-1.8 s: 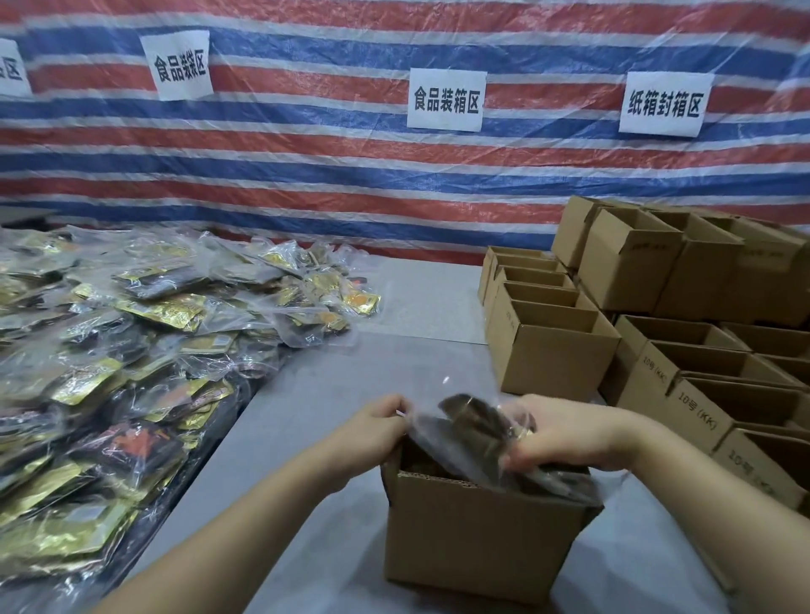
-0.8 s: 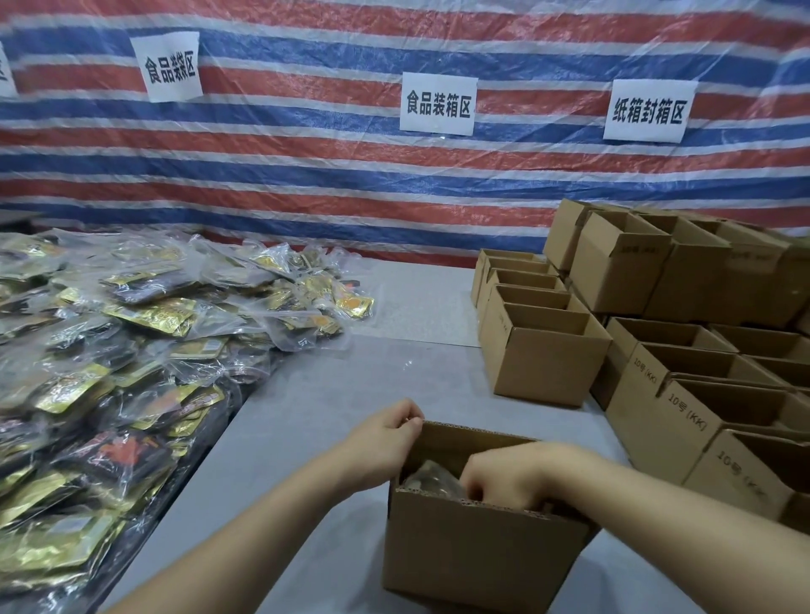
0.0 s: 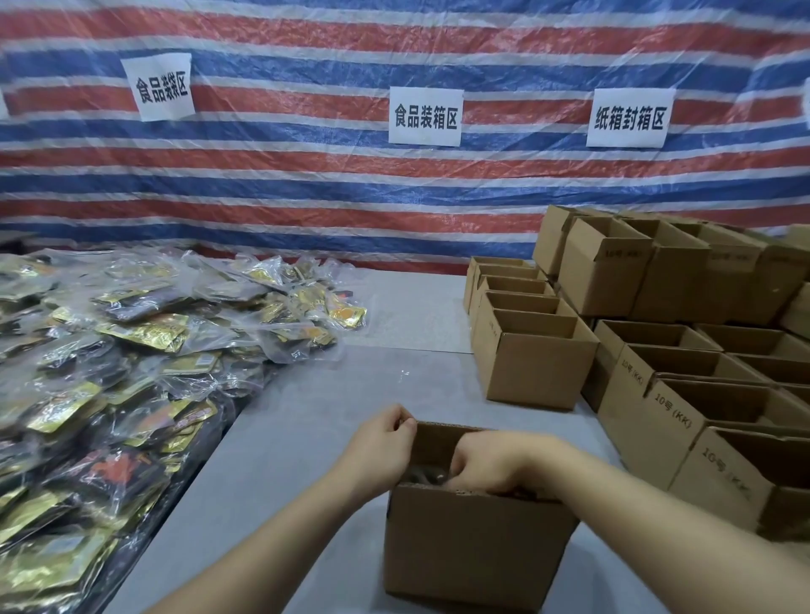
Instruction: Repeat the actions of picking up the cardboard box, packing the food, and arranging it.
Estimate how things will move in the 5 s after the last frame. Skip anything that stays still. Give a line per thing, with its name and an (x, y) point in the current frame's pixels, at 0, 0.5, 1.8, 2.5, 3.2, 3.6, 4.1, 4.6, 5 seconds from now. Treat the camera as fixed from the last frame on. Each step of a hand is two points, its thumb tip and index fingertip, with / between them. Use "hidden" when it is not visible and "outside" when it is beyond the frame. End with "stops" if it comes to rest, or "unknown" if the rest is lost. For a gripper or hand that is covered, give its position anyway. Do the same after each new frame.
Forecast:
open cardboard box: (476, 529) (527, 482) (543, 377) (551, 366) stops
open cardboard box: (602, 266) (602, 266) (602, 266) (602, 266) (609, 268) (611, 271) (498, 282) (420, 458) (437, 479)
left hand: (407, 415)/(412, 435) (477, 390)/(478, 408) (496, 332)/(493, 344) (522, 308)/(500, 308) (609, 272)/(606, 226) (615, 254)/(621, 224) (447, 198)/(424, 221) (363, 409)/(374, 414) (382, 406)/(356, 379)
right hand: (434, 491)/(460, 504) (587, 410)/(627, 399) (604, 343)/(600, 357) (613, 321)/(622, 333) (634, 248)/(641, 225) (621, 242)/(611, 233) (566, 271)/(562, 264) (493, 463)/(486, 467) (466, 387)/(464, 365)

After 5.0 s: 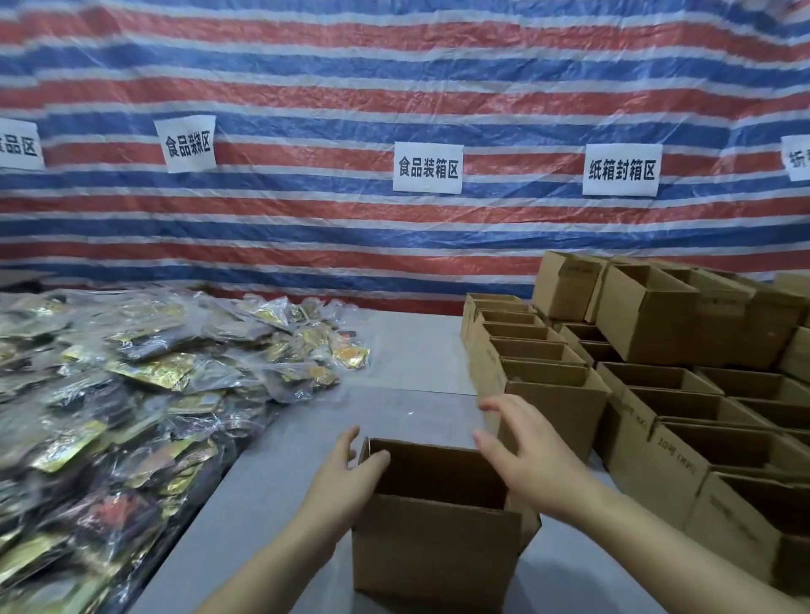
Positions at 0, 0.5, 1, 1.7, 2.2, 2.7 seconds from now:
open cardboard box: (439, 525) (440, 540) (448, 497) stops
clear bag of food packets: (197, 405) (197, 405) (197, 405) (220, 396) (221, 416) (279, 349)
left hand: (384, 447)/(359, 419) (371, 454)/(390, 440) (295, 394)/(283, 391) (241, 422)/(205, 383) (253, 448)/(218, 414) (280, 371)/(285, 357)
right hand: (468, 428)/(465, 406) (444, 470)/(457, 479) (436, 402)/(451, 428) (422, 393)/(433, 410) (402, 401)/(408, 411) (384, 375)/(393, 367)

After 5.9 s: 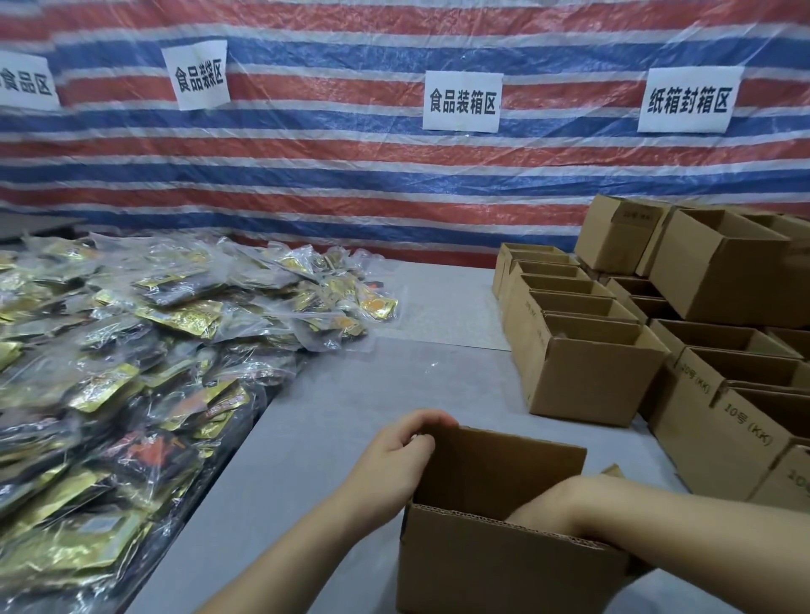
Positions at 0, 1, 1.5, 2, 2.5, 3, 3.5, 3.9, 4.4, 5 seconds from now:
open cardboard box: (506, 532) (509, 529) (497, 511) (507, 512) (506, 520) (510, 515) (510, 515) (511, 528) (515, 547) (525, 572)
clear bag of food packets: (103, 387) (103, 387) (87, 370) (153, 396) (187, 412) (441, 295) (542, 337) (568, 430) (520, 510) (529, 538)
left hand: (431, 441)/(466, 426) (239, 339)/(232, 335) (152, 389)/(133, 391) (215, 396)/(185, 390) (210, 426)/(178, 383) (446, 312)/(459, 282) (544, 333)/(533, 303) (426, 415)/(437, 440) (428, 423)/(437, 452) (431, 428)/(443, 455)
right hand: outside (465, 417)/(489, 452) (451, 395)/(471, 432) (443, 391)/(457, 427) (448, 401)/(478, 442) (476, 272)/(443, 288) (525, 306)/(499, 306) (539, 421)/(518, 409) (460, 510)/(499, 524) (480, 520)/(488, 554)

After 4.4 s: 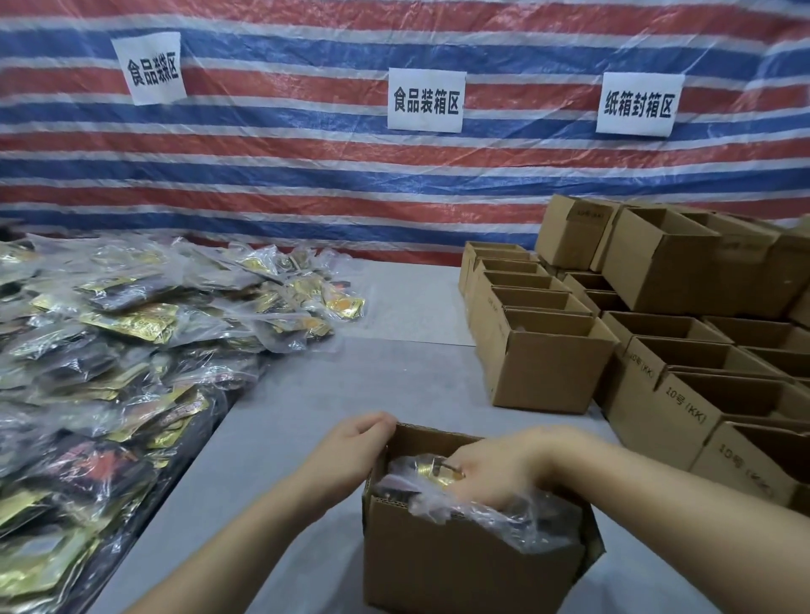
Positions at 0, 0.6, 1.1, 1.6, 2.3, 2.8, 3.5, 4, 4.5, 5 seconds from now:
open cardboard box: (471, 532) (478, 554) (474, 556) (472, 557) (529, 517) (573, 478) (553, 393) (546, 381) (556, 377) (559, 371)
clear bag of food packets: (475, 496) (485, 522) hidden hidden hidden hidden hidden hidden hidden hidden
left hand: (389, 418)/(399, 446) (392, 423)/(404, 449) (394, 427)/(406, 459) (390, 426)/(405, 456) (443, 407)/(454, 433) (525, 402)/(506, 407) (520, 345)/(508, 350) (517, 337)/(515, 341) (531, 304)/(508, 298) (633, 253)/(616, 242)
right hand: (420, 501)/(458, 512) (440, 509)/(449, 542) unknown

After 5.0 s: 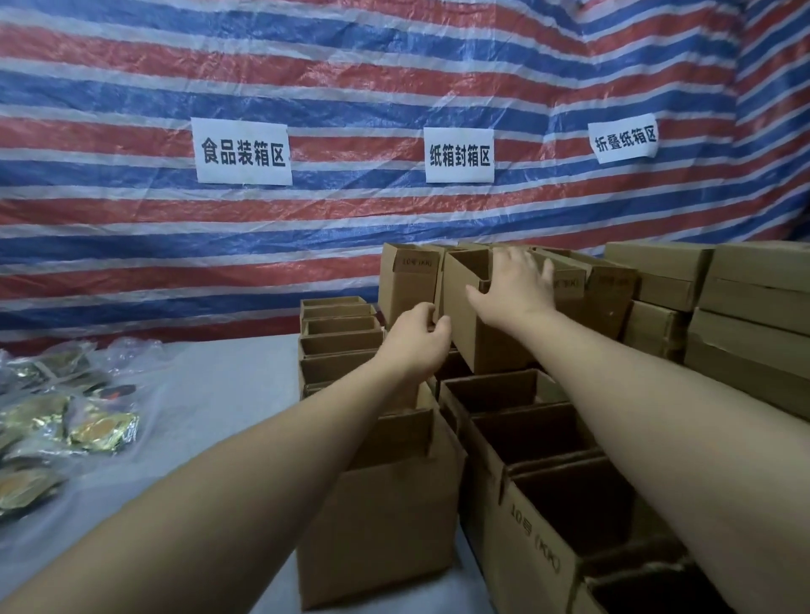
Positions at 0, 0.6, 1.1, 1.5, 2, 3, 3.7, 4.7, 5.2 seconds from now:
open cardboard box: (487, 310) (372, 277) outside outside outside outside outside hidden hidden
left hand: (446, 311)/(431, 297) (244, 192)/(251, 218) outside outside outside outside outside outside outside
right hand: (463, 283)/(494, 247) (380, 266)/(386, 243) outside unknown

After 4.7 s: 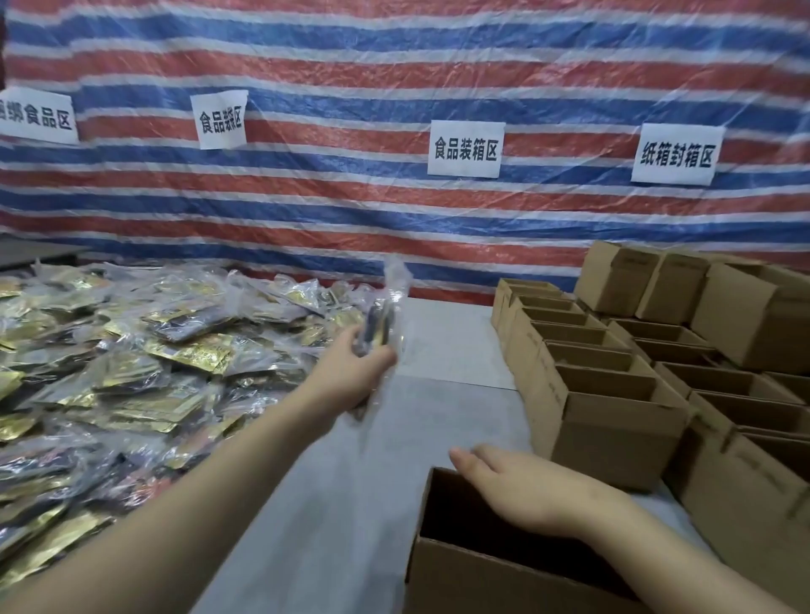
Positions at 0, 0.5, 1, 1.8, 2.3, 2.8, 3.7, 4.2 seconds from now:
open cardboard box: (519, 557) (520, 583) (520, 583) (520, 604) (516, 606) (517, 603) (524, 576) (567, 562)
clear bag of food packets: (377, 335) (683, 363) (690, 441) (537, 579) (488, 558) (476, 582) hidden hidden
left hand: (394, 348)/(387, 332) (620, 362)/(590, 354) (465, 448)/(470, 440) (454, 497)/(461, 494) (439, 471)/(455, 495) (437, 473)/(452, 496) (439, 469)/(457, 493) (478, 455)/(499, 475)
right hand: (445, 442)/(454, 460) (593, 334)/(528, 320) (580, 404)/(539, 370) (494, 570)/(503, 588) (471, 584)/(468, 605) (469, 570)/(460, 549) unknown

